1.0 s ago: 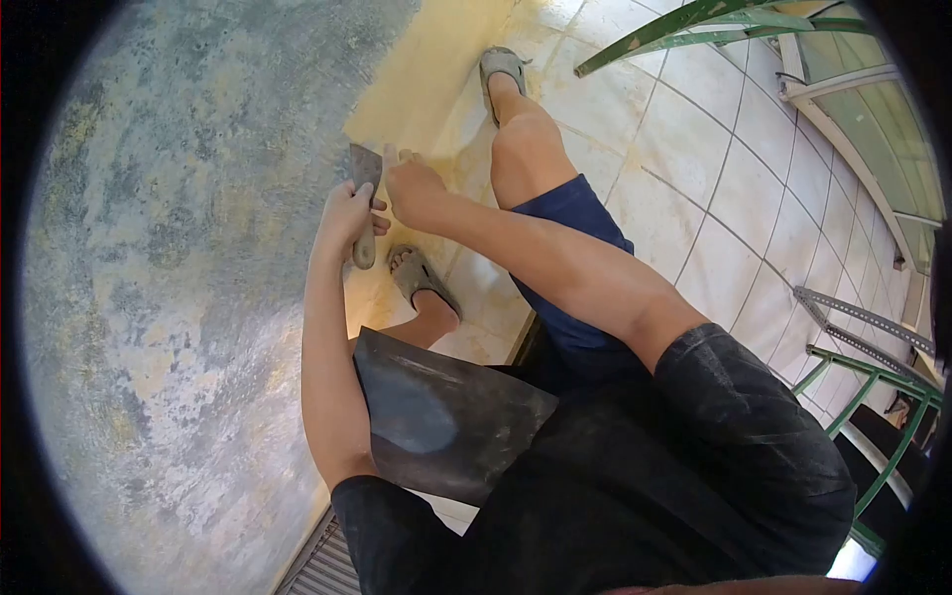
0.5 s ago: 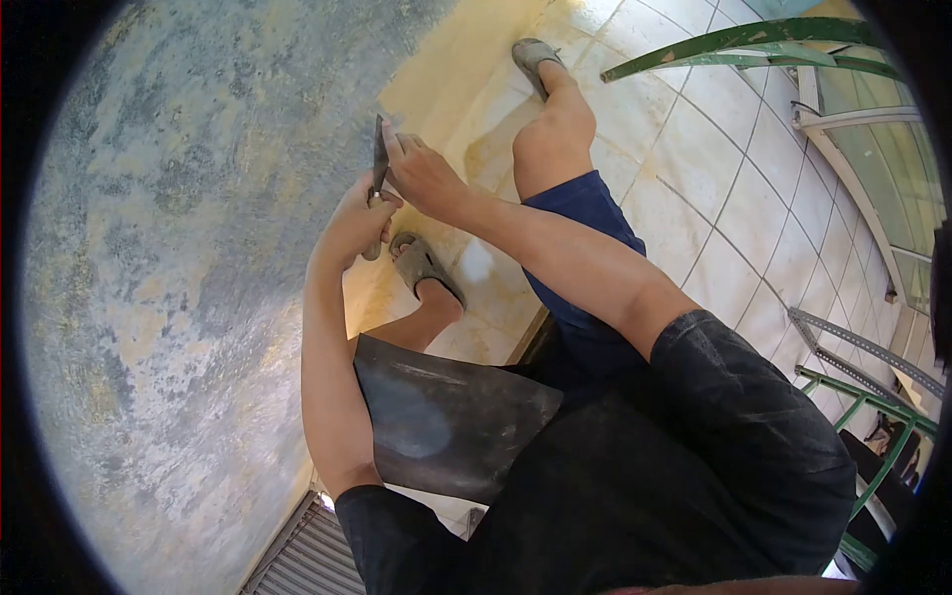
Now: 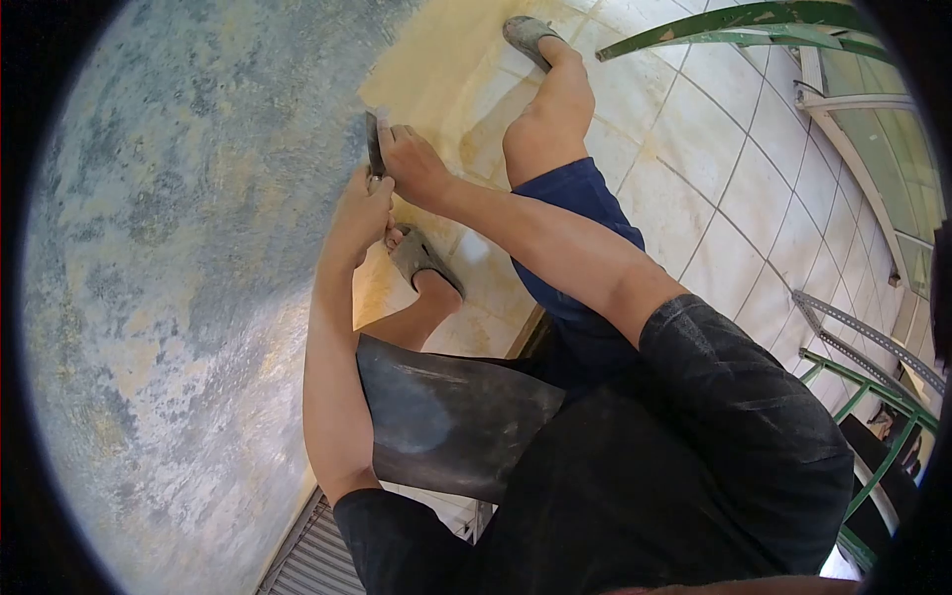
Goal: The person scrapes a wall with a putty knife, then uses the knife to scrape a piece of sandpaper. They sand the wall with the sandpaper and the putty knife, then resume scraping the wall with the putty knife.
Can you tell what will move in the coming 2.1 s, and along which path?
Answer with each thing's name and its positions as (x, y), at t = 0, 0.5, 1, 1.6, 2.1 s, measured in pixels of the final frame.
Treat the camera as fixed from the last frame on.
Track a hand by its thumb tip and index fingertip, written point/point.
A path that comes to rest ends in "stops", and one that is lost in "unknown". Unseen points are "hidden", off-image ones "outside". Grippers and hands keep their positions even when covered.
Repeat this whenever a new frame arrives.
right hand: (387, 168)/(388, 119) (382, 169)/(385, 146) (379, 169)/(384, 151) (374, 167)/(385, 156) (371, 170)/(378, 156)

